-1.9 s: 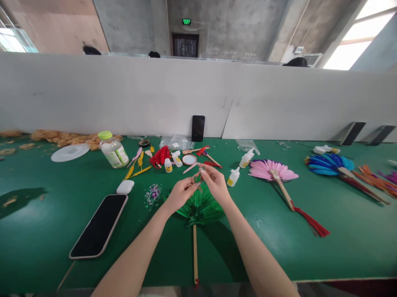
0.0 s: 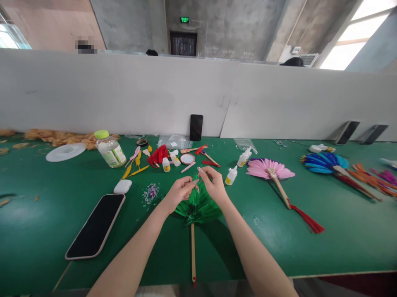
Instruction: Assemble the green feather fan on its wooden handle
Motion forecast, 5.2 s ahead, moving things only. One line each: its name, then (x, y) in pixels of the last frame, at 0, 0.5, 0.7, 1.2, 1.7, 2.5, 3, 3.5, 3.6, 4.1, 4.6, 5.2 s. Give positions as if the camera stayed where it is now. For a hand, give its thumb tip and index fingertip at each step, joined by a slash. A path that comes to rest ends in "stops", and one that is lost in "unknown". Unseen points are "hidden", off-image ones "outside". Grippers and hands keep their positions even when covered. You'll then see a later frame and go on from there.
right hand: (200, 171)/(199, 177) (199, 173)/(197, 161) (199, 173)/(197, 164) stops

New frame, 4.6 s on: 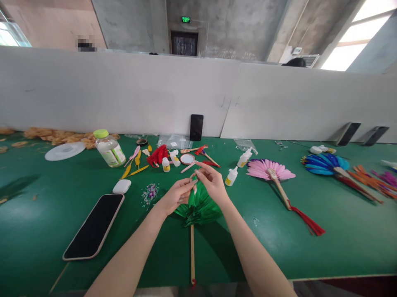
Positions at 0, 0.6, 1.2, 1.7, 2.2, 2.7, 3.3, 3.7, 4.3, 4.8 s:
small green feather with pale pink petal: (194, 187) (195, 188) (194, 188) (195, 191) (194, 189) (192, 189) (184, 193) (182, 191) (133, 173) (160, 168)
left hand: (196, 182)/(194, 190) (197, 183)/(195, 192) (196, 184)/(194, 191) (197, 184)/(195, 191) (196, 183)/(194, 190) (194, 182)/(192, 189) (187, 185)/(184, 188) (185, 182)/(181, 187) (132, 164)/(130, 173) (162, 176)/(158, 183)
right hand: (198, 173)/(195, 163) (199, 171)/(195, 164) (199, 172)/(196, 166) (203, 173)/(198, 166) (199, 172)/(196, 163) (200, 172)/(199, 166) (200, 177)/(203, 168) (205, 170)/(202, 163) (163, 182)/(159, 172) (170, 171)/(167, 163)

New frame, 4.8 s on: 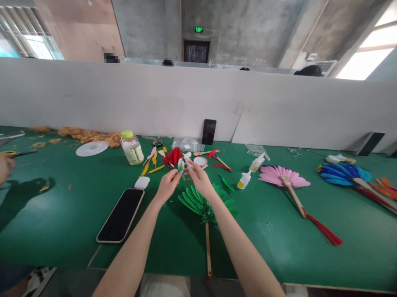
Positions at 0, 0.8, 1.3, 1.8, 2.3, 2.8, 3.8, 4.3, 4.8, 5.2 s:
small green feather with pale pink petal: (181, 166) (193, 177) stops
left hand: (182, 173)/(178, 180) (193, 182)/(190, 189) (193, 181)/(190, 189) (193, 183)/(188, 190) (194, 184)/(192, 190) (192, 183)/(188, 190) stops
right hand: (189, 169)/(186, 162) (197, 171)/(197, 173) (203, 166)/(196, 170) (198, 169)/(197, 167) (200, 168)/(196, 167) (197, 171)/(195, 167) (198, 170)/(196, 171) (201, 167)/(197, 171) (199, 169)/(196, 172) (202, 166)/(198, 172)

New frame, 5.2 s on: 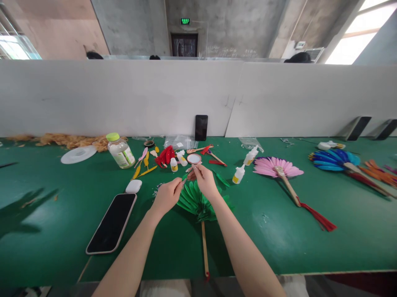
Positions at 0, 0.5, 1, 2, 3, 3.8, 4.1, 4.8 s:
left hand: (183, 184)/(182, 190) (185, 182)/(184, 187) (179, 177)/(183, 177) (186, 187)/(180, 194) (181, 184)/(177, 190) stops
right hand: (193, 165)/(189, 172) (193, 166)/(189, 171) (192, 168)/(189, 171) (187, 176)/(186, 180) stops

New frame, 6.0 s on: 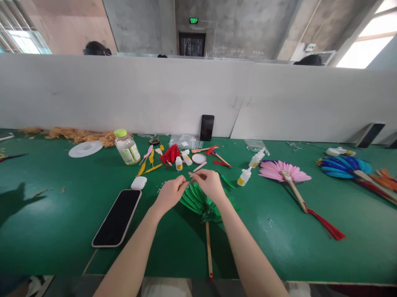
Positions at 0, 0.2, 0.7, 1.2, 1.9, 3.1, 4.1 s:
small green feather with pale pink petal: (189, 181) (188, 182) (189, 180) (189, 180) (188, 182) (182, 189) (175, 193)
right hand: (191, 174)/(193, 180) (191, 173)/(195, 181) (194, 172)/(195, 179) (195, 171)/(194, 178) (193, 175)/(186, 173) (193, 173)/(189, 175) (187, 176)/(186, 177)

